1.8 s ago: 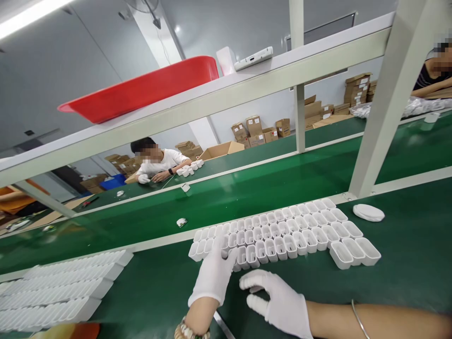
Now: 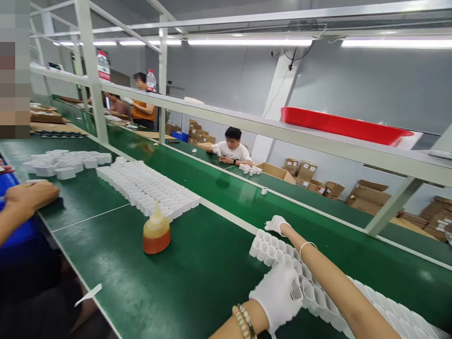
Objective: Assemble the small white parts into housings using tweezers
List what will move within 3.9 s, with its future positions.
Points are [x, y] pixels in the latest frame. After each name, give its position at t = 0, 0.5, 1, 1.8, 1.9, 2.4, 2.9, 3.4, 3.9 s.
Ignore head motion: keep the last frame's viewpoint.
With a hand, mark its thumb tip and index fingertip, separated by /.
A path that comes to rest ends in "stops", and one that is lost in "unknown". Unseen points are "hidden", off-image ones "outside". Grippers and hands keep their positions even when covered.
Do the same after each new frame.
white plastic housing: [295, 288] [344, 291] [355, 300] [364, 299] [365, 300] [363, 305] [358, 309] [376, 320] [386, 327]
small white insert with circuit board: [296, 241] [347, 275] [352, 309] [357, 312] [357, 311] [354, 316] [356, 315] [358, 324] [368, 328]
left hand: [299, 300]/[294, 291] [301, 297]/[301, 270] [299, 307]/[307, 284] [305, 310]/[319, 292] [306, 310]/[321, 293] [305, 315]/[323, 301] [308, 323]/[314, 297] [318, 338]/[308, 303] outside/[309, 303]

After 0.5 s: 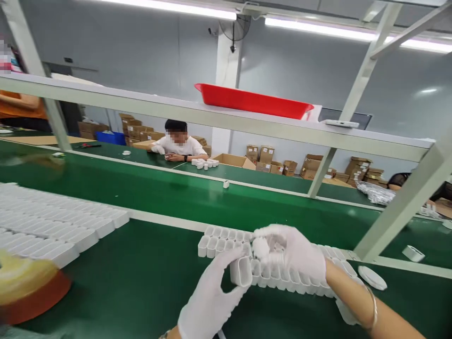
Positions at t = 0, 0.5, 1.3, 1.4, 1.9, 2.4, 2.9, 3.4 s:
white plastic housing: [242, 271] [258, 272] [262, 270] [262, 271] [263, 275] [263, 279] [274, 284] [280, 287]
small white insert with circuit board: [261, 248] [267, 277] [269, 278] [269, 278] [269, 282] [267, 282] [269, 289] [274, 291]
left hand: [239, 279]/[240, 252] [239, 288]/[245, 263] [243, 289]/[253, 267] [243, 289]/[254, 268] [243, 294]/[256, 274] [247, 299]/[252, 272] [255, 309]/[250, 279] [257, 315]/[250, 279]
right hand: [256, 260]/[251, 237] [264, 295]/[260, 291] [267, 299]/[269, 301] [266, 298]/[269, 300] [264, 310]/[270, 302] [257, 323]/[251, 279] outside/[239, 262] outside/[240, 284]

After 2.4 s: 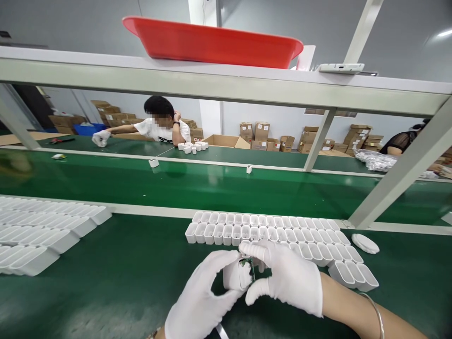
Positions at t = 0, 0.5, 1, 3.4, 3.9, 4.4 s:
white plastic housing: [234, 276] [244, 283] [252, 287] hidden [326, 210] [326, 210]
small white insert with circuit board: [244, 275] [247, 282] [250, 286] hidden [325, 206] [325, 206]
bunch of three white housings: [352, 275] [352, 275] [352, 275] [352, 275] [369, 285] hidden
left hand: [235, 282]/[239, 256] [243, 291]/[238, 261] [245, 297]/[238, 262] [300, 222]/[319, 218] [356, 283]/[373, 288] unknown
right hand: [240, 309]/[236, 263] [252, 334]/[225, 247] outside/[222, 272] unknown

